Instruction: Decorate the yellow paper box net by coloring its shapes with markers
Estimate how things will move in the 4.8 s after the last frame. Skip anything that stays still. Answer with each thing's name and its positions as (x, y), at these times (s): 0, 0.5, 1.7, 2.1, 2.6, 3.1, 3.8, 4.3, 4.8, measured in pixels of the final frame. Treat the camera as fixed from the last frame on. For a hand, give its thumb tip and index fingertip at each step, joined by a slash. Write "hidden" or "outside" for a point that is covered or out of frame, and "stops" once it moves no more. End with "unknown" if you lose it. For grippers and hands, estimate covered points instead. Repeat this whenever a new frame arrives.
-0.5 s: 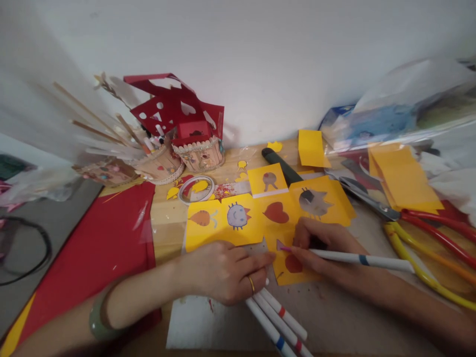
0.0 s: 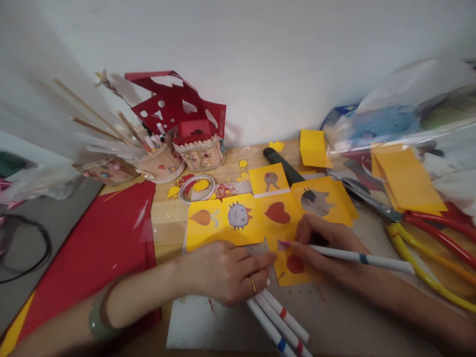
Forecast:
yellow paper box net: (277, 216) (277, 216) (277, 216) (277, 216) (279, 216) (290, 216) hidden hidden hidden
pink-tipped marker with teal band: (350, 256) (351, 260) (355, 257) (424, 250) (408, 225) outside hidden hidden outside
bunch of white markers: (279, 323) (279, 323) (279, 323) (279, 319) (201, 172) (184, 157) hidden hidden hidden
left hand: (262, 279)/(261, 274) (261, 279)/(260, 273) (264, 280)/(260, 273) (259, 274)/(262, 267) (198, 183)/(199, 175) (183, 172)/(184, 169) unknown
right hand: (286, 244)/(307, 255) (286, 246)/(307, 257) (289, 244)/(312, 255) (347, 207)/(347, 217) (352, 194)/(358, 189) (410, 200)/(427, 197) unknown

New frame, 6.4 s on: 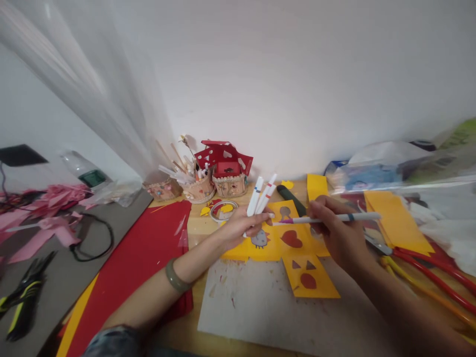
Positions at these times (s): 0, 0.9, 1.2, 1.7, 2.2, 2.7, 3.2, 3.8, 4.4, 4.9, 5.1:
pink-tipped marker with teal band: (335, 218) (323, 225) (326, 222) (305, 224) (299, 236) (297, 239) (301, 239) (296, 233) (300, 229) (280, 203) (258, 206)
bunch of white markers: (260, 197) (269, 203) (273, 207) (273, 220) (286, 238) (286, 239) (289, 240) (284, 239) (294, 224) (275, 200) (252, 207)
left hand: (271, 215)/(272, 214) (281, 221)/(278, 229) (289, 229)/(284, 235) (289, 230)/(296, 224) (302, 248)/(311, 250) (302, 253)/(311, 255) (302, 260)/(308, 258) (302, 252)/(293, 253) (250, 206)/(277, 214) (256, 193)/(283, 215) (264, 221)/(272, 221)
right hand: (307, 202)/(318, 223) (297, 209)/(302, 228) (298, 207)/(305, 228) (289, 208)/(287, 218) (276, 223)/(281, 231) (277, 222)/(285, 229) (283, 214)/(286, 218) (281, 216)/(280, 216) (273, 217)/(282, 221) (251, 202)/(261, 204) (235, 204)/(242, 205)

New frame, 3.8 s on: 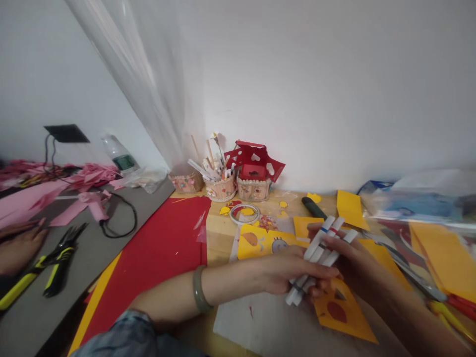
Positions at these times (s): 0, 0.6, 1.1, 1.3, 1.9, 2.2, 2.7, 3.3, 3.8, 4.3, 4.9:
pink-tipped marker with teal band: (333, 256) (341, 252) (321, 220) (294, 219) (276, 192) (272, 184) (277, 190) (323, 221) (321, 221) (339, 234) (286, 233)
bunch of white markers: (318, 259) (334, 246) (314, 215) (287, 218) (267, 190) (264, 181) (251, 182) (309, 212) (310, 211) (332, 224) (283, 227)
green-tipped marker with purple band: hidden hidden hidden hidden (195, 168) (195, 168) (224, 165) (355, 259) (419, 262) (454, 284) outside
left hand: (342, 279)/(331, 277) (278, 215)/(311, 230) (292, 205)/(318, 233) (302, 236)/(307, 237) (283, 200)/(295, 236) (297, 186)/(279, 226) (275, 198)/(305, 235) (344, 224)/(342, 227) (347, 226)/(344, 227) (367, 267)/(350, 255) (312, 254)/(299, 254)
right hand: (317, 234)/(311, 232) (312, 233)/(321, 240) (287, 213)/(297, 217) (268, 212)/(275, 214) (206, 190)/(206, 185) (200, 180)/(204, 174) (243, 141)/(242, 148) (343, 216)/(331, 220) (370, 251)/(346, 236) (368, 246)/(381, 264) outside

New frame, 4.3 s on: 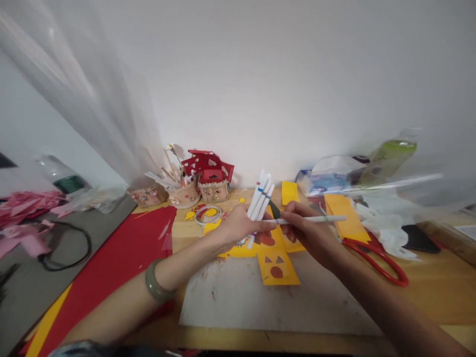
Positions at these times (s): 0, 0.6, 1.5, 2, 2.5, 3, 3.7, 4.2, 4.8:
pink-tipped marker with teal band: (263, 209) (232, 219) (267, 224) (262, 222) (269, 224) (250, 208) (267, 219) (266, 248) (265, 281)
bunch of white markers: (258, 203) (229, 214) (264, 224) (259, 218) (265, 218) (246, 203) (262, 213) (235, 229) (269, 299)
green-tipped marker with purple band: (306, 220) (378, 225) (312, 250) (321, 238) (308, 227) (300, 212) (311, 223) (358, 218) (297, 233)
left hand: (278, 227)/(271, 222) (250, 229)/(243, 233) (276, 239)/(268, 241) (273, 236)/(271, 236) (278, 239)/(273, 245) (266, 214)/(263, 218) (278, 235)/(276, 235) (248, 252)/(243, 255) (252, 261)/(256, 261)
right hand: (280, 213)/(289, 223) (335, 215)/(349, 232) (282, 250)/(294, 257) (291, 230)/(300, 244) (283, 219)/(292, 236) (286, 206)/(296, 229) (280, 220)/(287, 236) (341, 210)/(354, 243) (278, 238)/(287, 240)

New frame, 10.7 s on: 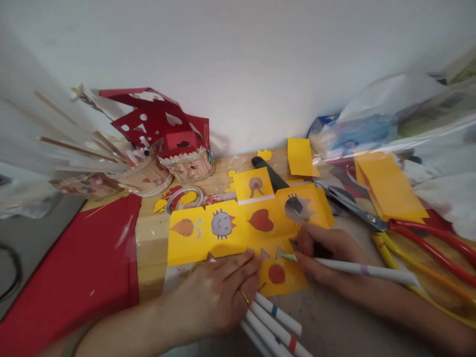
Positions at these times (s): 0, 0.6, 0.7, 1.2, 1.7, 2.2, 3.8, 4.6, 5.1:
yellow paper box net: (260, 222) (260, 222) (260, 222) (260, 222) (260, 222) (261, 222) hidden (337, 72) (317, 121)
pink-tipped marker with teal band: (276, 311) (276, 312) (276, 312) (276, 312) (276, 313) (275, 312) (240, 323) (240, 338) (235, 349)
bunch of white markers: (273, 329) (272, 328) (272, 328) (272, 327) (272, 328) (279, 346) outside outside outside
green-tipped marker with purple band: (351, 268) (351, 267) (346, 268) (354, 265) (350, 266) (365, 217) hidden hidden hidden
left hand: (249, 287)/(260, 274) (250, 284)/(261, 274) (250, 284)/(261, 274) (251, 287)/(261, 276) (251, 287)/(260, 274) (253, 291)/(260, 275) (210, 315)/(230, 287) (205, 317)/(222, 294) (200, 327)/(220, 301)
right hand: (295, 256)/(315, 262) (294, 255)/(316, 261) (294, 254)/(315, 260) (298, 253)/(318, 260) (298, 253)/(317, 262) (331, 205)/(336, 203) unknown

